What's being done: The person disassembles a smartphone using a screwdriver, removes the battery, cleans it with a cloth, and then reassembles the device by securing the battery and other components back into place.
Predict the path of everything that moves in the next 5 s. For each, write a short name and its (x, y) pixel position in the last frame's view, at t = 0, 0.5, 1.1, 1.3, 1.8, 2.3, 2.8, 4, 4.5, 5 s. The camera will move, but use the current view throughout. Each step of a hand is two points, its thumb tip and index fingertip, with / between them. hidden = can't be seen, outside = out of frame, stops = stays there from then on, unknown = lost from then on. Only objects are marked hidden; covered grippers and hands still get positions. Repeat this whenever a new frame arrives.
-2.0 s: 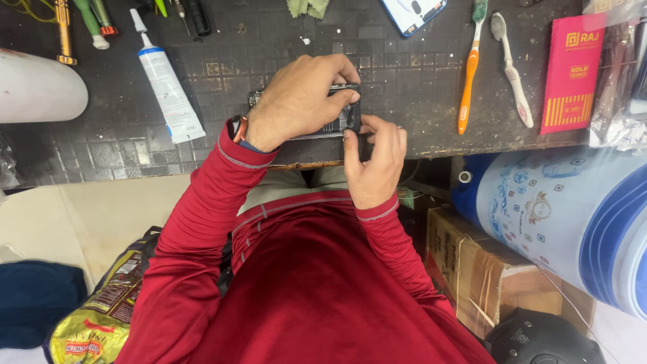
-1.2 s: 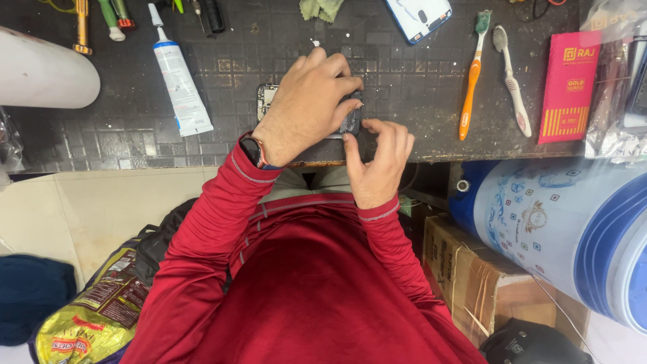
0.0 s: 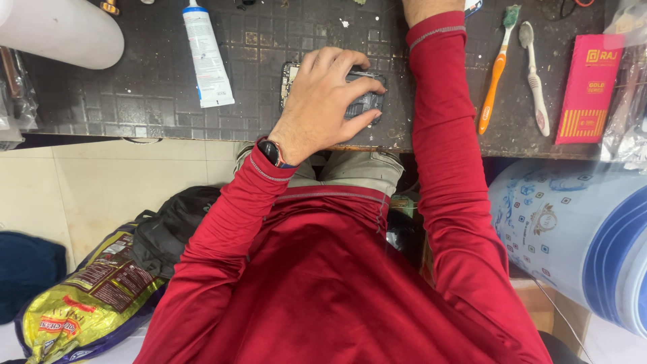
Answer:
opened black smartphone: (334, 89) (404, 6) (363, 50) (374, 42) (367, 73) (346, 89) (305, 119) (316, 82) (311, 102) (318, 130)
pink precision screwdriver: hidden hidden (455, 48) (462, 42) (448, 79) (417, 97) (357, 120) (384, 78) (374, 100) (385, 128)
left hand: (375, 114)/(376, 92) (447, 30)/(450, 5) (403, 70)/(406, 46) (413, 68)/(417, 40) (403, 102)/(408, 75) (382, 110)/(385, 86) (342, 142)/(342, 115) (356, 107)/(354, 77) (351, 127)/(349, 99) (358, 153)/(357, 126)

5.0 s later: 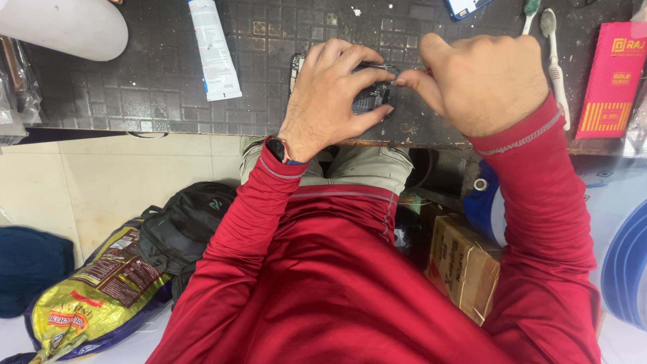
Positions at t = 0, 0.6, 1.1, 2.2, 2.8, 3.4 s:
opened black smartphone: (343, 83) (351, 126) (349, 154) (343, 210) (334, 220) (319, 238)
pink precision screwdriver: (421, 74) (421, 131) (414, 162) (462, 215) (401, 225) (391, 248)
left hand: (386, 111)/(386, 78) (392, 151)/(389, 115) (389, 178)/(386, 145) (382, 232)/(376, 191) (350, 247)/(355, 214) (336, 249)/(342, 247)
right hand: (408, 78)/(441, 61) (410, 134)/(434, 116) (405, 167)/(432, 152) (492, 214)/(494, 199) (383, 220)/(386, 208) (363, 239)/(366, 232)

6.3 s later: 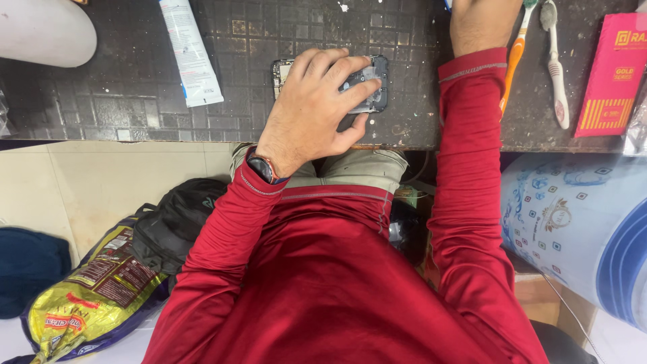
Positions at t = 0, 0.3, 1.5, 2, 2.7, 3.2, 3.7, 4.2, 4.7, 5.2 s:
opened black smartphone: (331, 84) (334, 93) (312, 108) (314, 98) (303, 90) (304, 91) (303, 84) (305, 75) (303, 70) (293, 62)
pink precision screwdriver: hidden hidden (423, 115) (394, 124) (389, 111) (394, 113) (392, 106) (405, 98) (391, 99) (385, 91)
left hand: (361, 117)/(373, 85) (363, 122)/(375, 89) (343, 129)/(353, 98) (347, 123)/(357, 92) (343, 118)/(353, 85) (345, 119)/(355, 86) (345, 115)/(355, 82) (346, 110)/(356, 76) (345, 106)/(356, 72) (337, 102)/(347, 67)

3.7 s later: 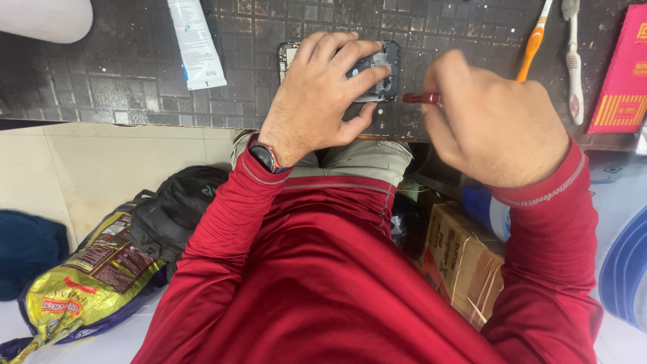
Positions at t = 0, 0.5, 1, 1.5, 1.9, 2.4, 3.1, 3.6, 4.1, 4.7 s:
opened black smartphone: (338, 71) (342, 60) (340, 54) (329, 45) (322, 39) (314, 14) (294, 57) stops
pink precision screwdriver: (426, 98) (441, 90) (427, 90) (418, 81) (411, 71) (425, 44) (411, 59) (468, 154) (461, 196) (453, 217)
left hand: (367, 106)/(382, 70) (369, 101)/(384, 64) (368, 96)/(384, 59) (360, 92)/(375, 54) (358, 89)/(371, 50) (360, 84)/(363, 49) (350, 80)/(348, 68) (318, 109)/(340, 118) (354, 154)/(372, 160) (356, 159)/(370, 166)
right hand: (414, 103)/(449, 90) (418, 94)/(463, 85) (410, 92)/(441, 78) (410, 88)/(448, 78) (407, 79)/(425, 52) (418, 39)/(460, 6) (411, 53)/(449, 23) (415, 137)/(568, 154) (411, 170)/(594, 225) (392, 194)/(573, 248)

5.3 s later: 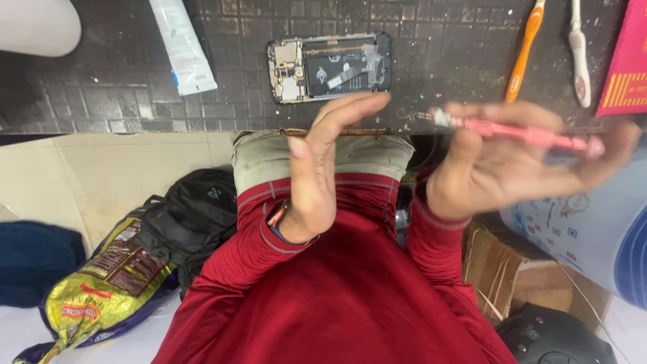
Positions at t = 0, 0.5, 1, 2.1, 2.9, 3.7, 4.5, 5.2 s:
opened black smartphone: (330, 69) (329, 60) (322, 71) (309, 81) (304, 83) (293, 86) stops
pink precision screwdriver: (514, 132) (443, 52) (419, 66) (408, 76) (397, 77) (412, 95) (416, 112) (417, 166)
left hand: (306, 145)/(378, 108) (385, 102)/(379, 73) (378, 110)/(372, 85) (367, 118)/(361, 94) (364, 120)/(358, 95) (362, 119)/(348, 95) (349, 126)/(342, 116) (322, 158)/(337, 173)
right hand: (464, 113)/(626, 142) (403, 59)/(493, 23) (400, 71)/(443, 47) (390, 77)/(432, 66) (379, 78)/(415, 63) (397, 92)/(453, 68) (391, 112)/(463, 92) (385, 166)/(505, 156)

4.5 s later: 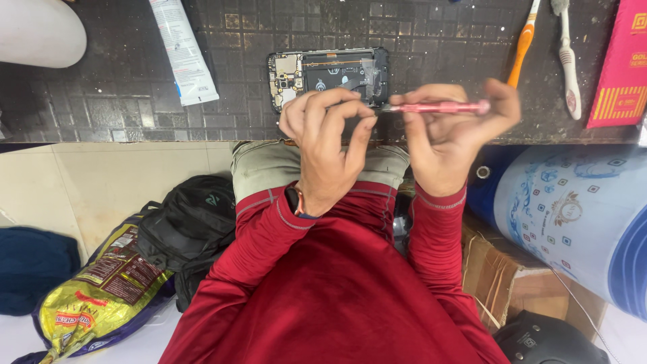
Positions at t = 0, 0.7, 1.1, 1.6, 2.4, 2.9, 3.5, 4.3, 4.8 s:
opened black smartphone: (329, 79) (329, 79) (329, 79) (329, 79) (321, 81) (321, 85) (318, 90) (326, 95) (323, 103)
pink precision screwdriver: (435, 107) (441, 154) (438, 153) (433, 151) (423, 37) (416, 45) (412, 50) (407, 60) (402, 66)
left hand: (371, 120)/(365, 111) (352, 147)/(362, 164) (350, 144)/(361, 160) (338, 137)/(359, 142) (361, 123)/(356, 115) (361, 128)/(355, 120) (357, 131)/(352, 124) (363, 135)/(358, 128) (358, 141)/(354, 134)
right hand: (410, 108)/(481, 87) (411, 155)/(526, 143) (406, 153)/(520, 144) (389, 147)/(536, 146) (389, 49)/(466, 18) (387, 56)/(452, 24) (393, 43)/(412, 37) (398, 66)/(425, 47) (388, 67)/(421, 54)

